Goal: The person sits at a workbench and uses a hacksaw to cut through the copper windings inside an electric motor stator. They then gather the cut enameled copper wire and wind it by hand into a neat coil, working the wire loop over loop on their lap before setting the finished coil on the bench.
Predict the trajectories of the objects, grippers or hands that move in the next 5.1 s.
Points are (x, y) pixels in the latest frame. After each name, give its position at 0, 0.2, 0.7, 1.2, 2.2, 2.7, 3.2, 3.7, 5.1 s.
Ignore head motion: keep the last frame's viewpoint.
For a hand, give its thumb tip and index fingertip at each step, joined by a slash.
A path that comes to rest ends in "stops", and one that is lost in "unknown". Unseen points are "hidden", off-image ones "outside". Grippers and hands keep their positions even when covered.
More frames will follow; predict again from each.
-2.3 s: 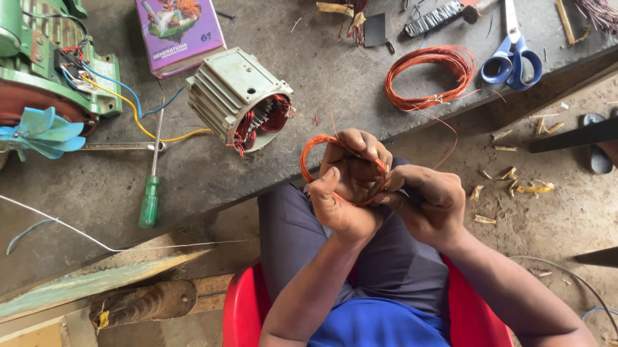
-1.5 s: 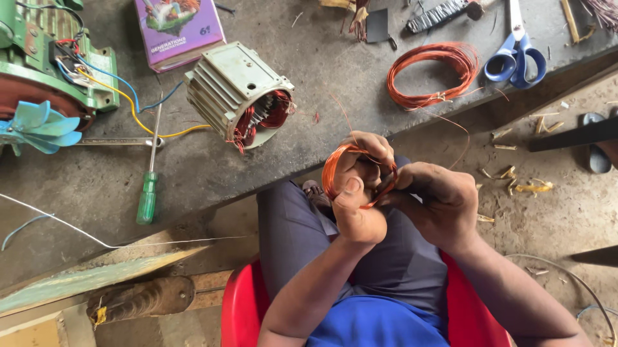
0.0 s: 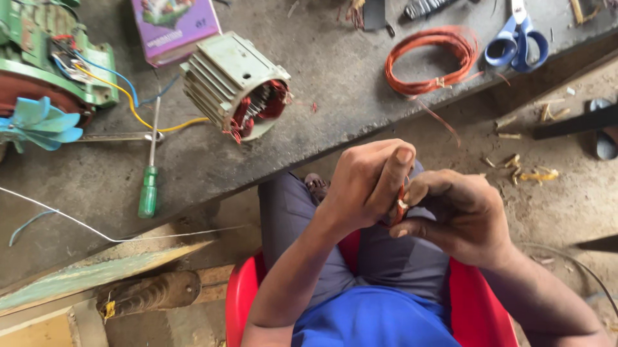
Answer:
small copper wire coil: (399, 200) (405, 203) (389, 175) (374, 162) (358, 164) (377, 152) (377, 172) (386, 164) (366, 206)
left hand: (404, 150)/(403, 168) (405, 154)/(402, 176) (382, 139)/(375, 139) (403, 185)/(393, 169) (388, 183)/(387, 172) (338, 163)/(321, 149) (349, 171)/(358, 180) (371, 213)/(369, 209) (325, 208)/(338, 221)
right hand: (402, 230)/(408, 201) (401, 232)/(416, 212) (396, 208)/(393, 194) (399, 198)/(398, 181) (387, 194)/(386, 180) (419, 173)/(414, 164) (413, 182)/(419, 168) (431, 145)/(397, 158) (397, 222)/(399, 197)

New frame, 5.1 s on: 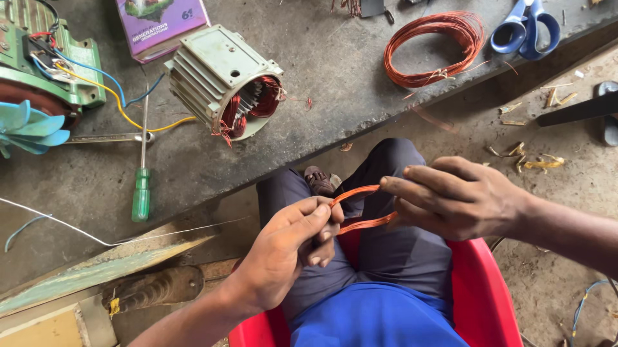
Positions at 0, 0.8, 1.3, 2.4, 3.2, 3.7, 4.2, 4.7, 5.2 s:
small copper wire coil: (365, 206) (369, 206) (427, 120) (464, 145) (385, 185) (394, 174) (402, 163) (405, 163) (374, 165)
purple book: (163, 21) (163, 21) (163, 21) outside outside outside hidden hidden hidden
left hand: (322, 210)/(336, 222) (328, 215)/(348, 219) (376, 148)/(374, 153) outside outside outside (366, 113)/(348, 116) (352, 185)/(348, 185) (330, 165)/(334, 184)
right hand: (398, 221)/(399, 195) (388, 213)/(402, 201) (418, 166)/(414, 165) (432, 171)/(413, 173) (367, 214)/(368, 211) unknown

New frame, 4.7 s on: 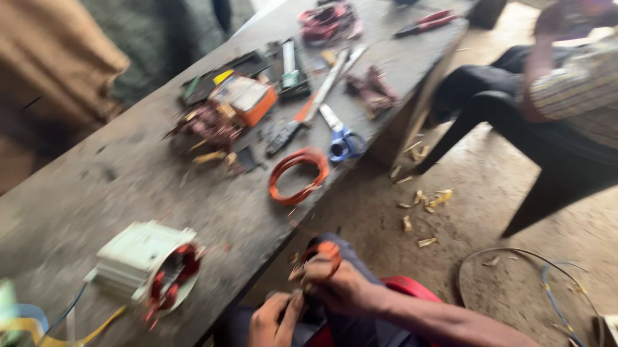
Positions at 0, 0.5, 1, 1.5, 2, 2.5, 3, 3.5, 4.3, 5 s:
small copper wire coil: (322, 260) (301, 273) (324, 240) (319, 238) (327, 225) (354, 244) (423, 254) (365, 252) (349, 280) (336, 276)
left hand: (297, 299)/(296, 300) (268, 292)/(279, 306) (300, 281)/(310, 295) (300, 272)/(294, 274) (292, 275)/(291, 276) (322, 299)/(319, 304) (349, 250)/(352, 254) (322, 298)/(324, 281) (295, 303)/(297, 302) (293, 303)/(278, 331)
right hand: (308, 287)/(301, 283) (312, 304)/(306, 302) (321, 270)/(313, 278) (319, 268)/(310, 269) (333, 247)/(319, 256) (367, 284)/(358, 295) (420, 300)/(406, 313) (363, 296)/(354, 303) (329, 315)/(322, 312) (324, 310)/(319, 306)

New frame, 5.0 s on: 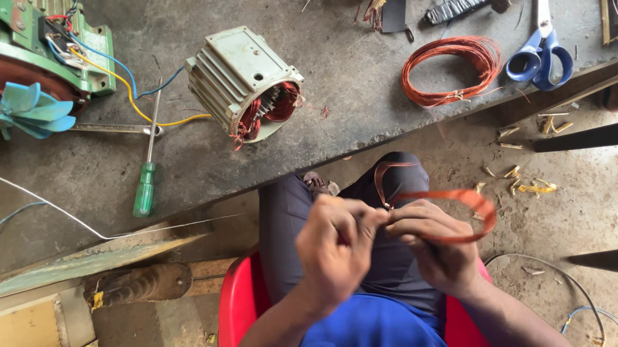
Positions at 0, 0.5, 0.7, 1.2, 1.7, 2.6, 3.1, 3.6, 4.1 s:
small copper wire coil: (444, 216) (457, 218) (446, 203) (409, 198) (406, 192) (394, 211) (323, 234) (320, 220) (351, 207)
left hand: (381, 214)/(353, 230) (391, 219)/(373, 207) (386, 231)/(381, 209) (377, 235)/(370, 218) (362, 237)/(367, 228) (364, 245)/(355, 209) (331, 223)/(330, 207) (321, 206)/(323, 189) (334, 214)/(326, 181)
right hand: (402, 236)/(395, 227) (413, 241)/(402, 236) (409, 238)/(398, 228) (394, 238)/(386, 230) (401, 229)/(389, 225) (374, 253)/(374, 242) (366, 223)/(360, 183) (364, 222)/(361, 197) (359, 212)/(355, 196)

